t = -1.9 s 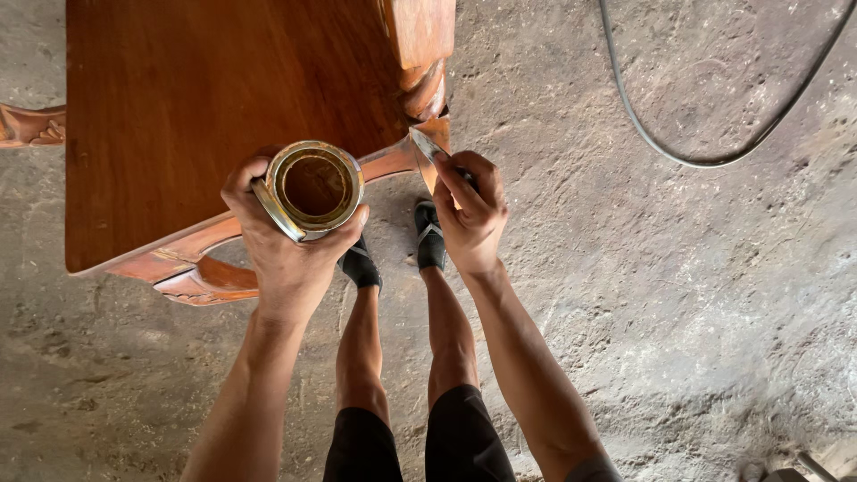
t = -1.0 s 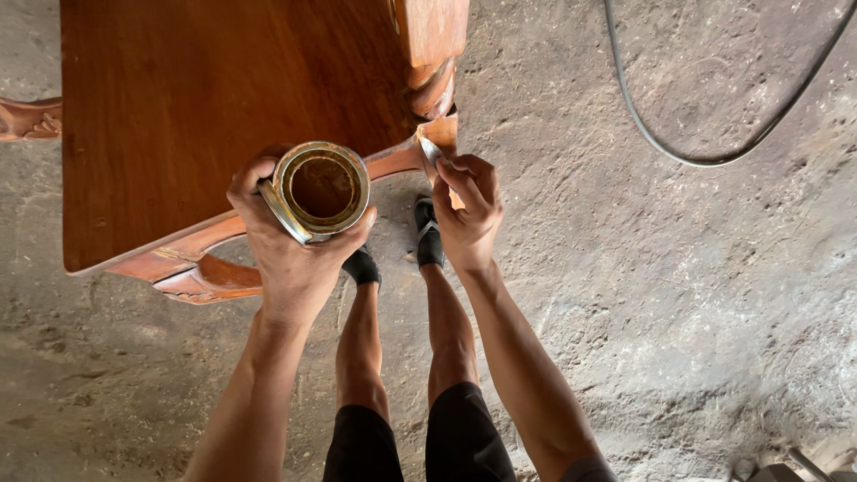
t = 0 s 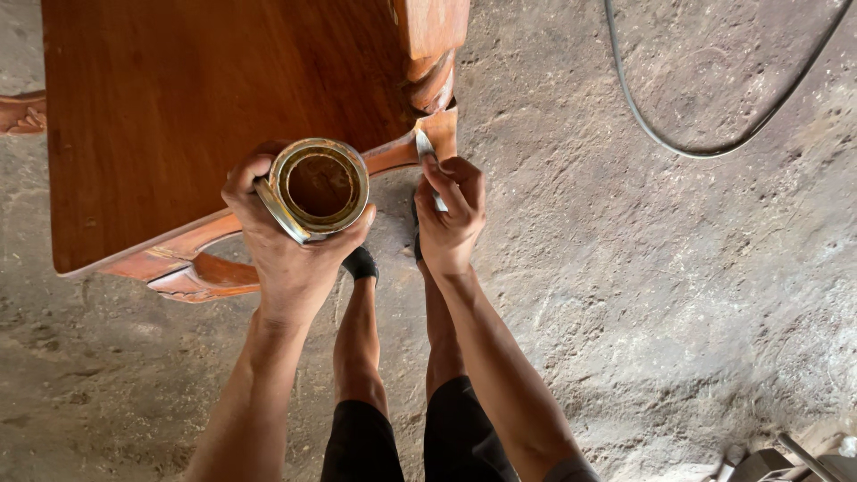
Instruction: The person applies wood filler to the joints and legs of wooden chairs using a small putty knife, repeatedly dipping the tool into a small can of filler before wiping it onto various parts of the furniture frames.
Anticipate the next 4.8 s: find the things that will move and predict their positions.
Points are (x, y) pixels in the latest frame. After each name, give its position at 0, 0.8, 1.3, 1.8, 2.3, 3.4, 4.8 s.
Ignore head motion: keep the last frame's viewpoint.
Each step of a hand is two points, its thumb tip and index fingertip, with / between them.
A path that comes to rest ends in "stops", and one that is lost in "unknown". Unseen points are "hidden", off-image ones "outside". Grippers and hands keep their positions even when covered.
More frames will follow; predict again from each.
small can of wood filler with its lid: (319, 186) (319, 190) (315, 189) (318, 187) (317, 190) (378, 231) (397, 292)
small putty knife: (431, 167) (443, 169) (442, 157) (446, 167) (436, 165) (499, 232) (472, 179)
left hand: (369, 201)/(272, 171) (372, 204)/(274, 171) (368, 204)/(266, 170) (371, 200)/(272, 170) (369, 204)/(271, 175) (419, 245)/(347, 211) (426, 295)/(360, 282)
right hand: (425, 178)/(425, 157) (450, 182)/(440, 160) (452, 178)/(443, 160) (461, 180)/(447, 163) (435, 178)/(429, 162) (511, 234)/(508, 218) (480, 184)/(462, 175)

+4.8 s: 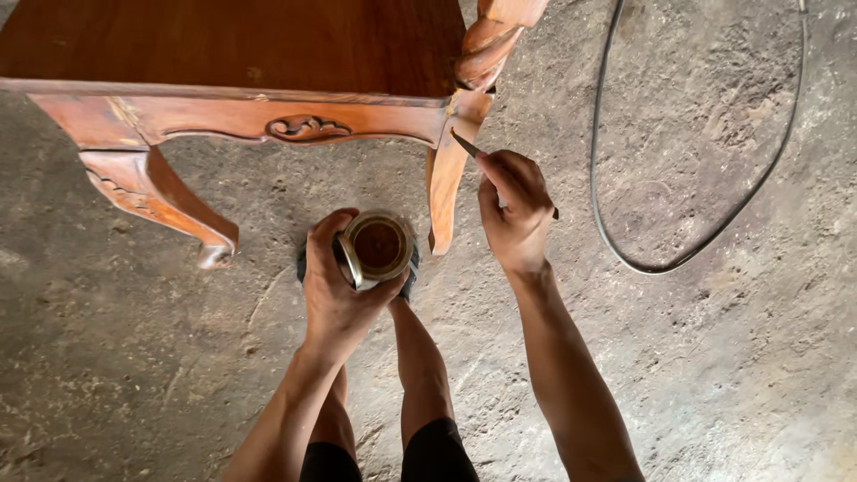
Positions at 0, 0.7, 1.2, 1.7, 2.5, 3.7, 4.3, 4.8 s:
small can of wood filler with its lid: (376, 246) (382, 247) (386, 257) (385, 259) (388, 261) (377, 258) (368, 257) (366, 257)
small putty knife: (487, 162) (476, 159) (488, 166) (465, 172) (474, 176) (472, 173) (472, 166) (477, 163)
left hand: (402, 265)/(344, 218) (410, 267)/(355, 218) (414, 275)/(359, 229) (414, 277)/(359, 231) (415, 277)/(365, 233) (405, 274)/(351, 229) (398, 274)/(339, 227) (396, 273)/(337, 229)
right hand: (491, 172)/(481, 152) (478, 166)/(462, 147) (487, 174)/(474, 154) (465, 182)/(457, 161) (473, 188)/(459, 164) (476, 182)/(460, 163) (482, 172)/(463, 153) (485, 164)/(456, 149)

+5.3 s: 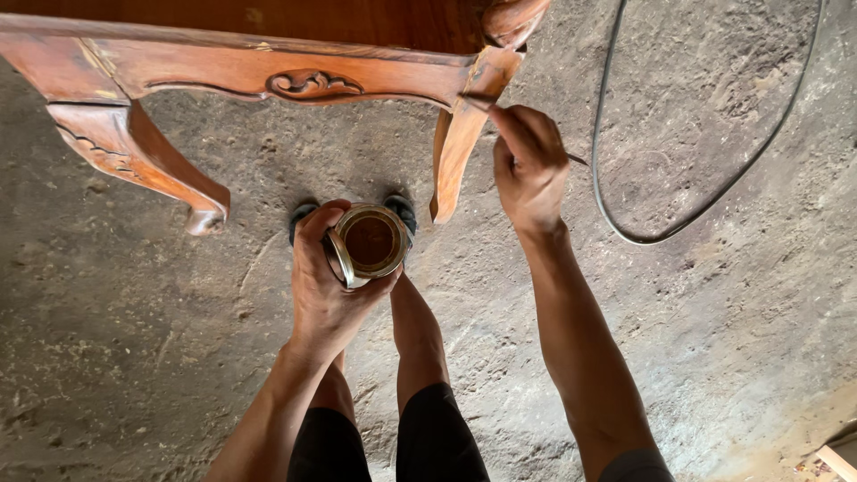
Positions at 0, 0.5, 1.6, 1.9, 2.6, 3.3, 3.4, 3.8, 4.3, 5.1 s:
small can of wood filler with its lid: (368, 241) (356, 337) outside outside outside outside outside (408, 276) (376, 227) (369, 196)
small putty knife: (509, 125) (499, 276) outside outside outside (404, 429) (420, 377) (443, 226) (433, 188) (436, 185)
left hand: (401, 259)/(340, 210) (384, 356)/(319, 303) outside outside outside outside outside (379, 308)/(443, 230) (347, 255)/(405, 192) (339, 223)/(402, 163)
right hand: (517, 121)/(491, 102) (502, 278)/(506, 267) outside outside outside (385, 452)/(411, 424) (408, 391)/(430, 371) (433, 237)/(451, 228) (415, 195)/(437, 191) (416, 189)/(439, 186)

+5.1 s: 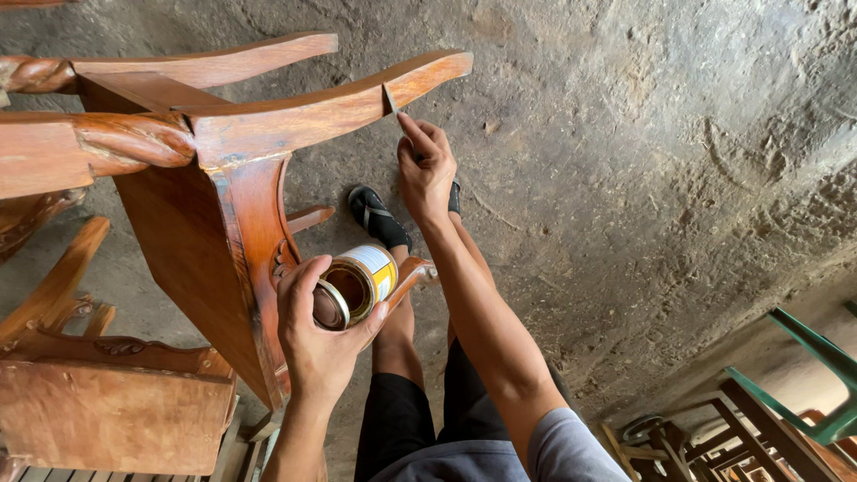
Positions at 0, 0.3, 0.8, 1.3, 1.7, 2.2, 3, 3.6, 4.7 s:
small can of wood filler with its lid: (356, 284) (356, 288) (298, 349) (262, 442) (277, 472) (234, 454) (236, 429) (201, 448) (258, 471)
small putty knife: (400, 118) (394, 120) (470, 205) (448, 328) (434, 379) (327, 399) (299, 381) (295, 380) outside
left hand: (379, 304)/(326, 259) (380, 307)/(325, 263) (329, 365)/(256, 328) (292, 437)/(221, 441) (304, 473)/(234, 478) (275, 459)/(193, 472) (262, 446)/(196, 420) (233, 459)/(157, 447) (275, 463)/(232, 481)
right hand: (403, 144)/(401, 117) (404, 140)/(402, 114) (472, 223)/(470, 200) (459, 345)/(456, 328) (444, 397)/(442, 375) (332, 418)/(332, 401) (301, 396)/(296, 384) (314, 393)/(303, 384) outside

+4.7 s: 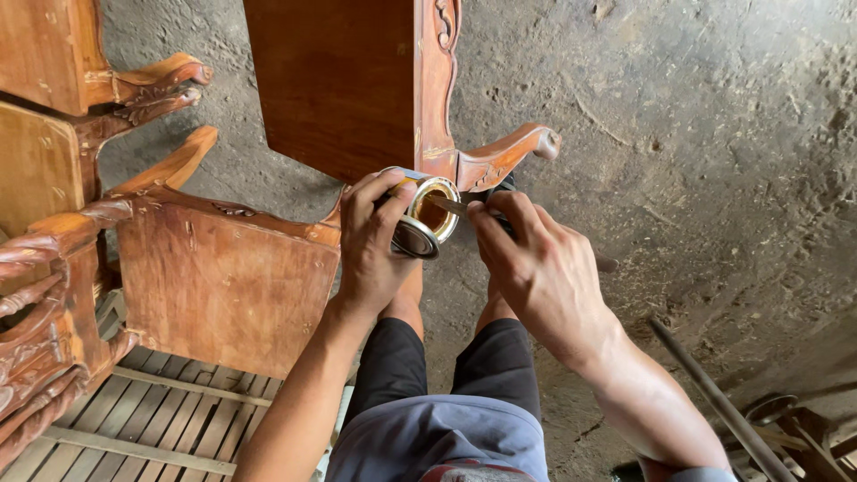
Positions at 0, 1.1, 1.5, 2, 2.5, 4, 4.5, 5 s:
small can of wood filler with its lid: (424, 208) (410, 194) (413, 196) (411, 198) (413, 197) (412, 195) (413, 197) (424, 196)
small putty knife: (469, 212) (483, 189) (477, 188) (479, 190) (481, 174) (465, 190) (494, 202) (463, 213)
left hand: (432, 227)/(409, 184) (434, 229)/(383, 171) (437, 225)/(388, 174) (434, 225)/(386, 175) (435, 223)/(389, 176) (431, 223)/(384, 174) (433, 227)/(386, 177) (438, 218)/(405, 175)
right hand: (487, 243)/(475, 207) (485, 208)/(487, 188) (475, 210)/(478, 183) (481, 220)/(480, 193) (480, 202)/(480, 175) (459, 220)/(468, 192) (491, 225)/(495, 200) (469, 237)/(467, 204)

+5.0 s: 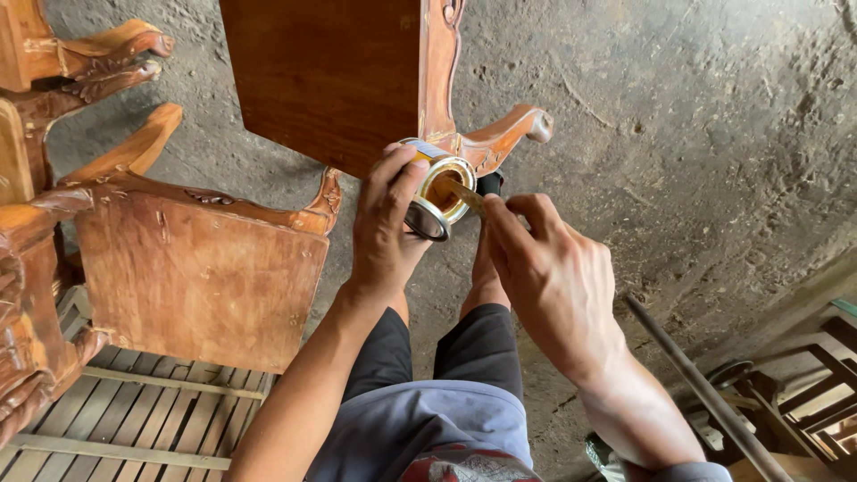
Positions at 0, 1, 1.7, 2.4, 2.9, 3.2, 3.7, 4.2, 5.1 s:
small can of wood filler with its lid: (437, 186) (404, 199) (409, 200) (409, 200) (408, 199) (409, 200) (408, 201) (426, 201) (400, 224)
small putty knife: (483, 206) (521, 217) (475, 173) (476, 171) (477, 172) (469, 192) (487, 193) (468, 216) (491, 190)
left hand: (447, 209)/(420, 165) (429, 225)/(375, 181) (430, 228)/(383, 184) (433, 228)/(382, 185) (430, 226)/(381, 184) (432, 227)/(381, 184) (432, 228)/(382, 185) (442, 221)/(414, 181) (442, 242)/(361, 217)
right hand: (490, 231)/(488, 196) (520, 231)/(521, 208) (479, 197)/(480, 175) (478, 197)/(478, 172) (477, 199)/(481, 177) (470, 217)/(471, 193) (486, 212)/(495, 194) (476, 236)/(472, 205) (505, 206)/(496, 191)

